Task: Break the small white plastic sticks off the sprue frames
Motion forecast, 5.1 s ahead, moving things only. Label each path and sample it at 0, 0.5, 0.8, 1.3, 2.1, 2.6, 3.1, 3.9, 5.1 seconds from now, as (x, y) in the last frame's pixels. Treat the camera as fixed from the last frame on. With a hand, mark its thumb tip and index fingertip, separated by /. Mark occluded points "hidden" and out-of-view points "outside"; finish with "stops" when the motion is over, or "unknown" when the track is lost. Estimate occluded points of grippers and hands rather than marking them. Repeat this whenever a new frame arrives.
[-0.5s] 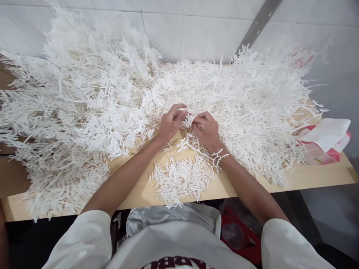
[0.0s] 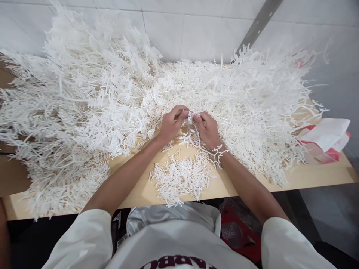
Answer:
left hand: (188, 112)/(188, 112) (179, 107)/(179, 105) (193, 120)/(194, 117) (189, 115)/(192, 114) (191, 119)/(191, 120) (193, 120)/(191, 120) (186, 114)/(185, 117) (187, 116)/(183, 121) (187, 111)/(185, 113)
right hand: (195, 115)/(195, 123) (196, 116)/(202, 120) (200, 117)/(198, 115) (195, 118)/(196, 110) (195, 121)/(193, 121) (193, 121)/(195, 121) (192, 122)/(192, 121) (191, 121)/(192, 127) (189, 123)/(193, 125)

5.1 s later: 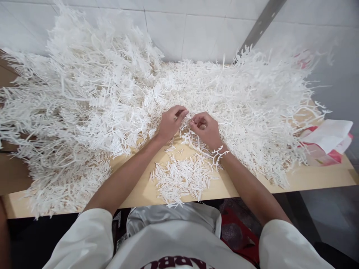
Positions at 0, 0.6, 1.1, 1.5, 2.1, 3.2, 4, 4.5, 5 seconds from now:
white branching plastic sprue frame: (202, 145) (203, 146) (203, 146) (204, 144) (203, 144) (195, 139) (179, 139) (181, 143) (184, 143)
left hand: (188, 111)/(186, 113) (196, 119)/(196, 114) (192, 118)/(190, 121) (192, 117)/(191, 115) (193, 120)/(192, 110) (178, 107)/(183, 106) (185, 111)/(187, 108) (192, 118)/(194, 114) (191, 120)/(191, 118)
right hand: (191, 123)/(195, 125) (194, 119)/(196, 121) (198, 121)/(198, 127) (196, 116)/(194, 114) (196, 118)/(198, 111) (204, 117)/(199, 112) (194, 126)/(190, 124) (196, 122)/(197, 115) (196, 119)/(194, 121)

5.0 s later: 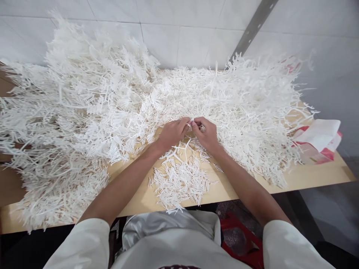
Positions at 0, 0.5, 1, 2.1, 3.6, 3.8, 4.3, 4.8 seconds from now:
right hand: (192, 123)/(191, 125) (193, 122)/(190, 119) (191, 125)/(189, 124) (194, 119)/(190, 113) (192, 122)/(192, 123) (190, 123)/(190, 124) (190, 125)/(189, 126) (194, 122)/(191, 120)

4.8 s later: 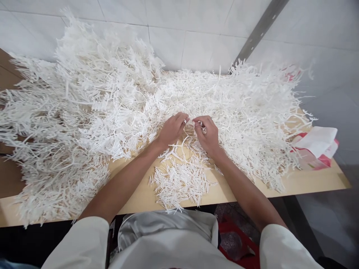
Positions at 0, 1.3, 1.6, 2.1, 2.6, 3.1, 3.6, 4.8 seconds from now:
left hand: (187, 120)/(188, 122) (190, 128)/(189, 130) (190, 129)/(187, 131) (184, 119)/(183, 123) (186, 124)/(188, 125) (183, 126)/(186, 126) (190, 128)/(188, 130) (192, 125)/(190, 125)
right hand: (197, 123)/(193, 121) (194, 128)/(196, 132) (195, 129)/(198, 132) (193, 129)/(194, 132) (191, 125)/(191, 121) (193, 127)/(190, 126) (195, 130)/(194, 133) (191, 127)/(189, 126)

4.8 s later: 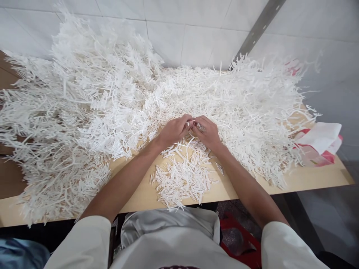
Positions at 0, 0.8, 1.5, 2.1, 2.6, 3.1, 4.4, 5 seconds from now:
white branching plastic sprue frame: (179, 145) (178, 145) (178, 145) (178, 144) (183, 141) (186, 139) (183, 131) (193, 144)
left hand: (192, 123)/(191, 122) (187, 115)/(185, 119) (188, 117)/(186, 120) (189, 119)/(190, 115) (189, 120)/(190, 110) (184, 119)/(188, 117) (177, 110)/(180, 102) (200, 115)/(197, 122)
right hand: (191, 125)/(189, 123) (194, 128)/(189, 122) (191, 130)/(192, 136) (189, 126)/(188, 120) (209, 117)/(205, 113) (222, 126)/(220, 121) (206, 118)/(207, 118) (209, 117)/(210, 115)

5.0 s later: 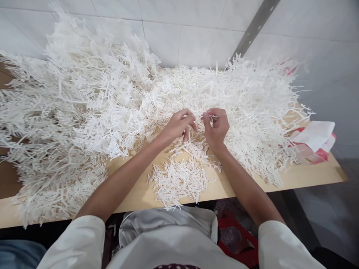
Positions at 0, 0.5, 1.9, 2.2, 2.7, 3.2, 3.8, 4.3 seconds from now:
white branching plastic sprue frame: (190, 143) (195, 142) (195, 144) (196, 145) (181, 140) (183, 140) (181, 143) (183, 147)
left hand: (196, 115)/(194, 122) (186, 112)/(186, 112) (189, 117)/(187, 124) (189, 119)/(187, 125) (176, 108)/(176, 108) (194, 121)/(191, 119) (190, 117)/(186, 117) (190, 129)/(191, 113)
right hand: (205, 116)/(206, 115) (195, 124)/(194, 125) (189, 122)/(191, 124) (191, 127)/(193, 132) (194, 118)/(195, 117) (196, 116)/(199, 117) (199, 114)/(197, 110) (184, 129)/(185, 123)

